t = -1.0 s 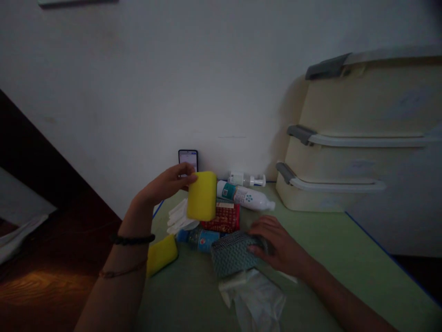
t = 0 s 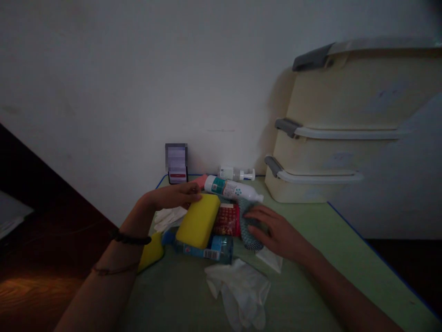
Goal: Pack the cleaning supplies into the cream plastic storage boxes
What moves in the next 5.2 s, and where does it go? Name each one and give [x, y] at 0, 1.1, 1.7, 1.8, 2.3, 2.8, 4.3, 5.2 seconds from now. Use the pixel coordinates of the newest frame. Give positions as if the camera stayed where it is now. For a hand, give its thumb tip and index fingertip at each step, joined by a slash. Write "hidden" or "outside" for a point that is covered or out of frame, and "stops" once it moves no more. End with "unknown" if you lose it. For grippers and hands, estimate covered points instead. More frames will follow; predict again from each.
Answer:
yellow sponge: [198, 220] [187, 213] stops
left hand: [205, 198]/[199, 199] [194, 212]/[199, 195] stops
right hand: [251, 228]/[244, 218] [248, 226]/[246, 228] [247, 223]/[243, 220] stops

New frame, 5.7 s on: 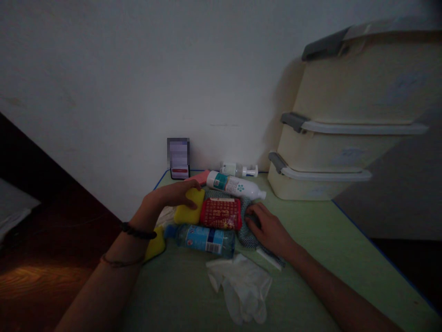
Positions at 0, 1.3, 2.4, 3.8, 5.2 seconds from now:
yellow sponge: [189, 207] [189, 208] [195, 218] stops
red plastic packet: [221, 213] [221, 213] [224, 214] [169, 192] [178, 182]
cream storage box with lid: [369, 77] [369, 77] [369, 77] [369, 77] [385, 73]
left hand: [195, 208]/[200, 191] [195, 201]/[200, 191] [219, 232]/[229, 201] [180, 189]/[176, 183] [346, 67]/[322, 37]
right hand: [249, 219]/[246, 217] [250, 218]/[247, 218] [246, 211]/[244, 207] [243, 205]/[249, 211] outside

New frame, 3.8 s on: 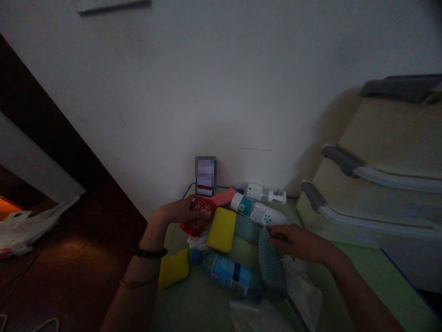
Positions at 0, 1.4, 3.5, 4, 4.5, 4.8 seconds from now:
red plastic packet: [198, 215] [196, 224] stops
cream storage box with lid: [404, 129] outside [282, 195] [281, 213] [291, 210] [301, 207]
left hand: [208, 213]/[202, 202] [439, 122]/[401, 80] [202, 160]/[223, 161] [189, 163]/[196, 143] [223, 167]/[229, 155] [232, 186]/[227, 154]
right hand: [271, 241]/[278, 249] outside unknown

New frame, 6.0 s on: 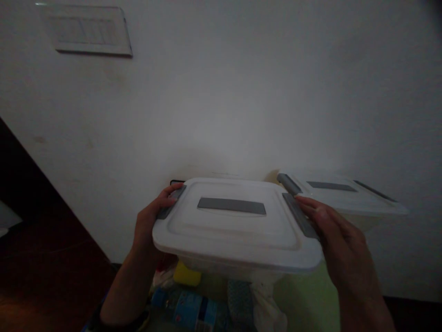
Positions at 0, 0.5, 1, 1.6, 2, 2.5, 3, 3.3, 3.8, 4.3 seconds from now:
cream storage box with lid: [235, 231] [233, 246] [232, 259] [230, 264] stops
left hand: [179, 200]/[181, 187] [196, 209]/[192, 190] [190, 216]/[197, 204] [190, 217]/[195, 210] [191, 219]/[193, 210] [192, 220]/[190, 210] [188, 220]/[190, 211] stops
right hand: [309, 209]/[295, 201] [284, 215]/[283, 211] [274, 229]/[264, 223] [264, 229]/[256, 229] stops

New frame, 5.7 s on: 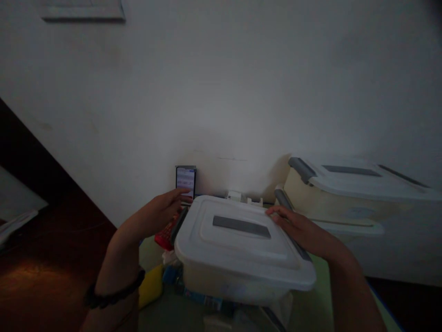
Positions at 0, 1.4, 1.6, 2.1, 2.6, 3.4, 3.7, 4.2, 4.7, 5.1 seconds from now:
cream storage box with lid: [242, 249] [234, 270] [243, 276] [243, 274] [244, 274] [244, 274] [246, 276] [245, 274] [250, 272] [251, 273]
left hand: [185, 202]/[194, 193] [228, 244]/[229, 225] [231, 244]/[234, 231] [231, 242]/[234, 229] [233, 243]/[234, 228] [232, 240]/[233, 230] [233, 238]/[234, 228] [234, 229]/[235, 226] [235, 224]/[235, 219] [236, 225]/[236, 222]
right hand: [273, 217]/[265, 217] [277, 228]/[266, 221] [285, 230]/[272, 223] [286, 227]/[273, 222] [286, 227]/[274, 222] [289, 222]/[281, 230] [306, 206]/[293, 230] [337, 202]/[308, 241] [346, 206]/[314, 249] [320, 208]/[314, 251]

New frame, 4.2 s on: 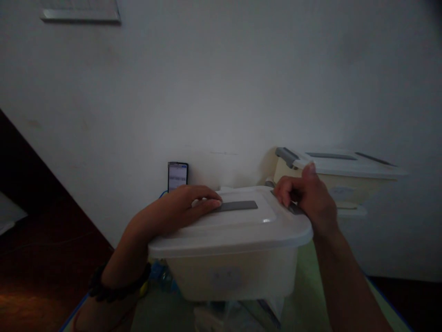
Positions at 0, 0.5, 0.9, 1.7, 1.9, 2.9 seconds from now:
right hand: [310, 163]/[290, 208] [318, 167]/[296, 215] [298, 174]/[297, 218] [306, 177]/[294, 215] [307, 177]/[295, 214] [313, 180]/[299, 205]

